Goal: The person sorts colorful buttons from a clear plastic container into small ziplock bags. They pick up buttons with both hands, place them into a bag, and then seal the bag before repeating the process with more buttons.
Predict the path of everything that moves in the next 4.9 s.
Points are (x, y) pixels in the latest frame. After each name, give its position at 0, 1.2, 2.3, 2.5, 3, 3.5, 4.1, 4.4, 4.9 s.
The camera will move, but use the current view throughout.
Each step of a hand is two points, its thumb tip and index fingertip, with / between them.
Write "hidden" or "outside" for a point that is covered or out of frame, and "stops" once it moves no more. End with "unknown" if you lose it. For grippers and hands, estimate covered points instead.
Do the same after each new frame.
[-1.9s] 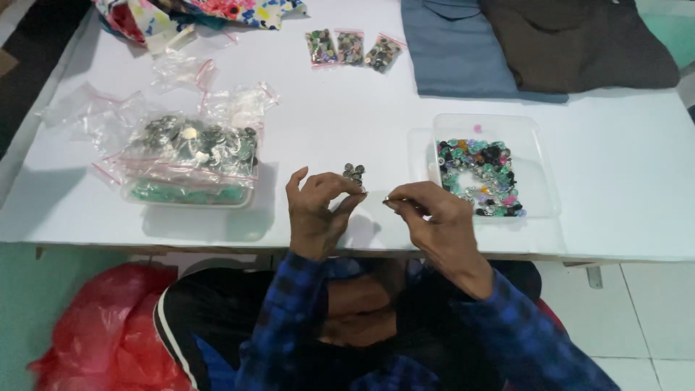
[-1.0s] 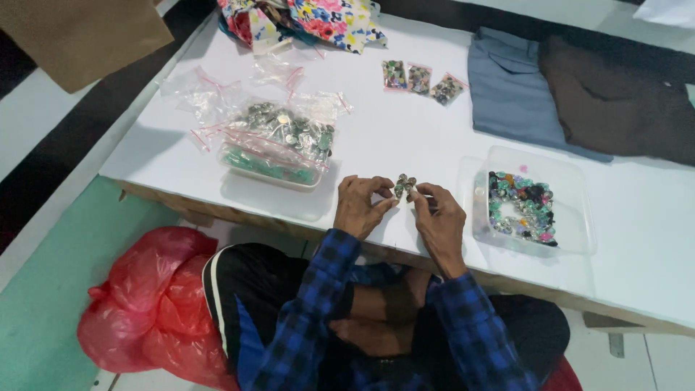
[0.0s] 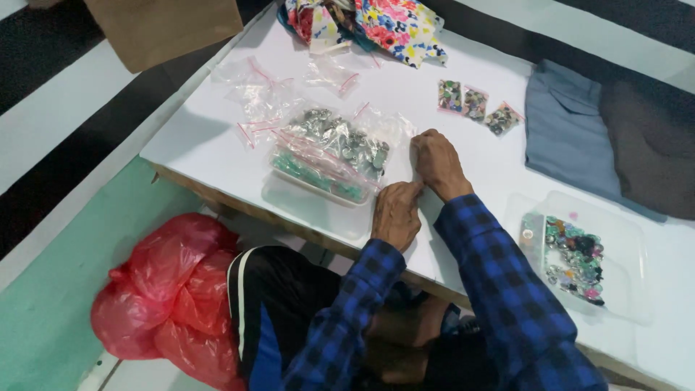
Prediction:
small clear ziplock bag: (404, 136) (460, 142) (522, 202) (510, 227) (494, 251) (477, 269) (490, 262) (476, 242) (445, 215)
left hand: (411, 206)/(421, 185) (467, 161)/(430, 147) (512, 216)/(516, 218) (496, 223)/(500, 220) (486, 264)/(479, 256) (469, 264)/(468, 257) (484, 251)/(480, 249) (467, 226)/(462, 228) (433, 212)/(435, 210)
right hand: (418, 148)/(411, 146) (492, 154)/(488, 152) (541, 233)/(536, 223) (533, 250)/(509, 235) (507, 277)/(504, 258) (507, 275)/(498, 256) (472, 270)/(490, 218) (471, 266)/(481, 214) (474, 216)/(466, 209)

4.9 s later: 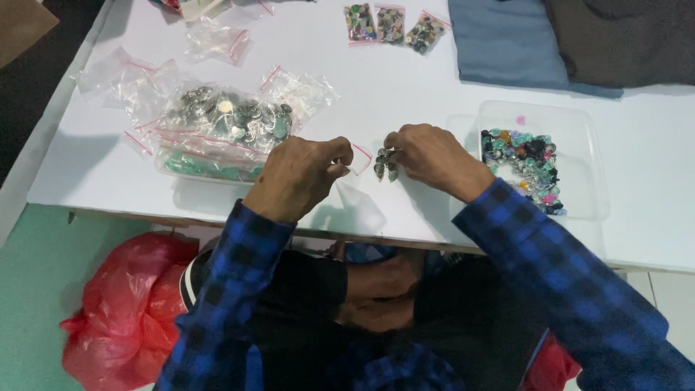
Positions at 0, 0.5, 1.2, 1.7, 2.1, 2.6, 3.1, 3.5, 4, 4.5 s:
small clear ziplock bag: (353, 168) (354, 166) (356, 167) (347, 161) (347, 162) (351, 165) (338, 162) (341, 161) (340, 161) (330, 166)
round metallic button: (392, 176) (392, 176) (392, 176) (385, 171) (389, 168) (360, 142) hidden hidden hidden hidden
dark metallic buttons: (388, 152) (397, 143) (364, 140) hidden hidden hidden hidden hidden hidden hidden
dark metallic buttons: (382, 164) (382, 164) (382, 164) (382, 164) (382, 164) (382, 164) (372, 162) (372, 136) hidden hidden
left hand: (339, 168)/(339, 166) (347, 164)/(341, 160) (355, 158)/(351, 153) (340, 158)/(339, 151) (342, 157)/(339, 151) (345, 157)/(343, 154) (334, 157)/(332, 151) (337, 156)/(335, 150) (334, 158)/(332, 151) (326, 162)/(324, 155)
right hand: (397, 156)/(389, 150) (402, 142)/(399, 139) (377, 144)/(360, 137) (389, 172)/(381, 165) (398, 163)/(391, 162) (366, 141)/(360, 139) (377, 154)/(370, 152) (382, 135)/(375, 133) (375, 153)/(370, 141) (376, 170)/(375, 161)

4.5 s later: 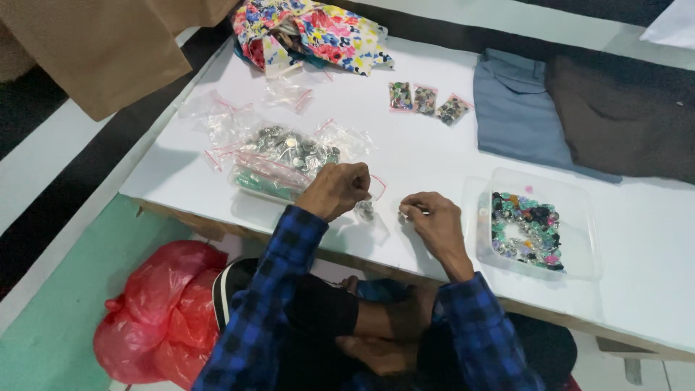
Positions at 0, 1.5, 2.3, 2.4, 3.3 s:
small clear ziplock bag: (368, 199) (377, 197) (392, 181) (394, 179) (405, 176)
left hand: (365, 195)/(365, 189) (377, 190)/(374, 185) (402, 160)/(388, 156) (402, 157)/(387, 158) (390, 156)/(391, 167)
right hand: (405, 208)/(405, 201) (377, 201)/(397, 160) (407, 183)/(413, 170) (413, 176)/(419, 167) (422, 180)/(433, 173)

